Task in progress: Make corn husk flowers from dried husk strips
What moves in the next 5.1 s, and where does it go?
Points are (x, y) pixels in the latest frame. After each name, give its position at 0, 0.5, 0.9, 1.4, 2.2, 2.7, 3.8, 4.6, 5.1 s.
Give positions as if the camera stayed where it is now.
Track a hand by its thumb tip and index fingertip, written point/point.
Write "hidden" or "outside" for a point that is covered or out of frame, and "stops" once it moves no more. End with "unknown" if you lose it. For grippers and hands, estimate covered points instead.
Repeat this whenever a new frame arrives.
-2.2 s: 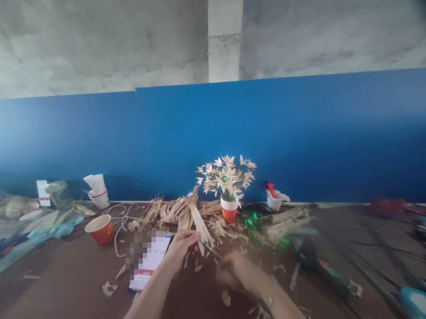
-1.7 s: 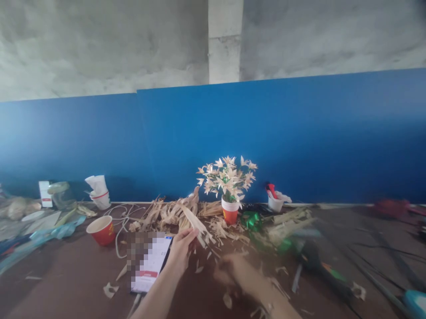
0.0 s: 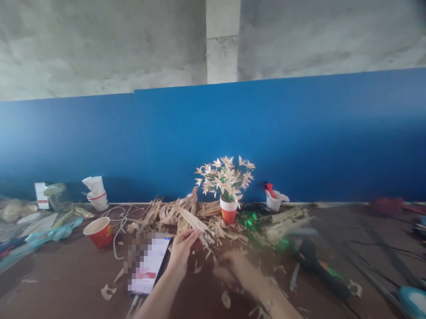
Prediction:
right hand: (213, 264)/(216, 275) (214, 277)/(215, 281) (214, 278)/(216, 282) (214, 278)/(217, 284) (216, 282)/(218, 286) (216, 274)/(217, 283) (215, 262)/(217, 281) (215, 264)/(218, 278) (215, 261)/(216, 277)

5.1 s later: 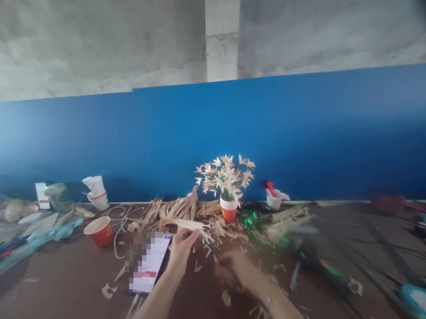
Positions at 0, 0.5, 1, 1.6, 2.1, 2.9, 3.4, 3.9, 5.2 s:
pale dried corn husk strip: (190, 225) (191, 226) (191, 226) (192, 226) (192, 226) (196, 221) (198, 225) (199, 224) (174, 215)
left hand: (200, 229)/(196, 237) (199, 230)/(197, 238) (199, 230)/(197, 238) (199, 231)/(196, 239) (200, 231)/(196, 239) (200, 230)/(200, 231) (202, 235)/(201, 238) (202, 236)/(199, 240) (182, 224)/(181, 226)
right hand: (215, 259)/(217, 275) (213, 262)/(216, 273) (212, 265)/(216, 276) (214, 260)/(216, 272) (211, 269)/(216, 274) (216, 267)/(219, 281) (216, 267)/(218, 281) (216, 276)/(219, 282) outside

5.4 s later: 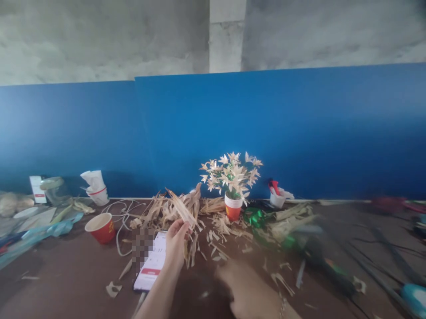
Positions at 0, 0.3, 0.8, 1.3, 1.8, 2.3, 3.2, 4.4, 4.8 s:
pale dried corn husk strip: (183, 210) (193, 212) (210, 234) (209, 241) (188, 231) (200, 240) (212, 237) (200, 228) (201, 228)
dark scissors: hidden (236, 251) (237, 243) (238, 242) (237, 273) (227, 281) (238, 240) (233, 274) (235, 273)
left hand: (190, 223)/(188, 224) (200, 225)/(198, 226) (216, 237)/(212, 246) (220, 241)/(216, 239) (193, 224)/(192, 225) (207, 234)/(203, 234) (221, 242)/(220, 241) (207, 228)/(206, 229) (207, 228)/(207, 229)
right hand: (228, 300)/(215, 288) (230, 247)/(227, 247) (227, 246)/(227, 242) (236, 235)/(229, 242) (219, 261)/(216, 267) (210, 269)/(207, 270) (229, 239)/(227, 239) (213, 264)/(211, 269) (215, 262)/(214, 268)

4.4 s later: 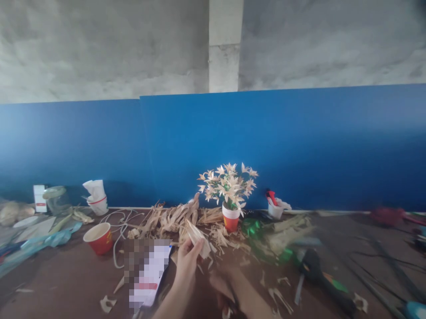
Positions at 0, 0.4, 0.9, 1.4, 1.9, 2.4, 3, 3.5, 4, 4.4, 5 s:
pale dried corn husk strip: (198, 238) (198, 239) (198, 240) (197, 240) (201, 243) stops
dark scissors: (230, 289) (232, 287) (233, 288) (233, 289) (234, 289) (234, 291) (235, 293) stops
right hand: (210, 277)/(208, 283) (212, 274)/(211, 282) (213, 281)/(212, 285) (212, 286)/(212, 287) (212, 280)/(211, 283) (212, 286)/(212, 288) (213, 289)/(212, 293) (213, 290)/(214, 295) (212, 299)/(214, 301) (213, 296)/(214, 300) (215, 296)/(215, 300)

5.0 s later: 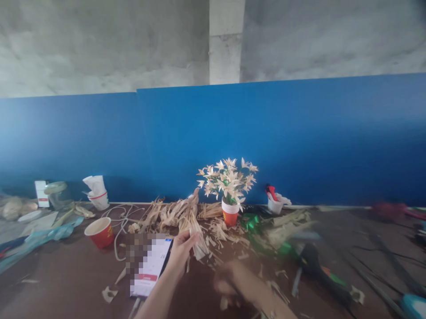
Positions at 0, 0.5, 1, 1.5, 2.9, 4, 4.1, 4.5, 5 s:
pale dried corn husk strip: (198, 239) (198, 239) (198, 238) (198, 235) (190, 231) (197, 235) stops
left hand: (199, 234)/(199, 240) (199, 234)/(199, 241) (200, 232)/(197, 242) (198, 232)/(197, 239) (195, 230)/(194, 231) (203, 237)/(202, 240) stops
right hand: (214, 288)/(214, 291) (214, 285)/(216, 293) (216, 285)/(215, 290) (213, 277)/(213, 281) (216, 277)/(215, 280) (219, 281)/(221, 289) stops

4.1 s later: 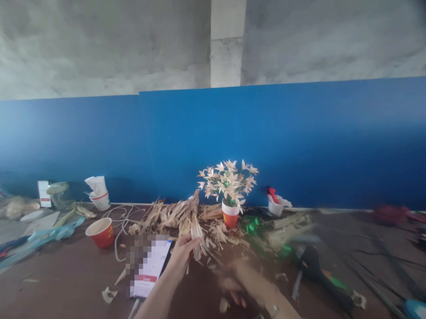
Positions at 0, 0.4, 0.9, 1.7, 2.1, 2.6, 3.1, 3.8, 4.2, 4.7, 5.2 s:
pale dried corn husk strip: (197, 237) (199, 237) (199, 237) (201, 236) (209, 239) (199, 235) (199, 235) (201, 238) (201, 240) (206, 241) (196, 232)
left hand: (202, 238)/(201, 242) (204, 240)/(204, 242) (204, 240)/(204, 241) (208, 251)/(208, 242) (201, 250)/(200, 234) (189, 248)/(196, 228) (190, 244)/(197, 228) (193, 248)/(202, 235) (194, 251)/(203, 241) (199, 248)/(199, 239) (191, 245)/(192, 231)
right hand: (219, 283)/(221, 293) (219, 284)/(220, 292) (219, 284)/(220, 291) (216, 281)/(222, 288) (218, 284)/(218, 278) (220, 288)/(223, 285) (222, 285)/(223, 279) (250, 261)/(241, 246) (247, 250)/(247, 243) (246, 249)/(243, 242) (231, 258)/(226, 259)

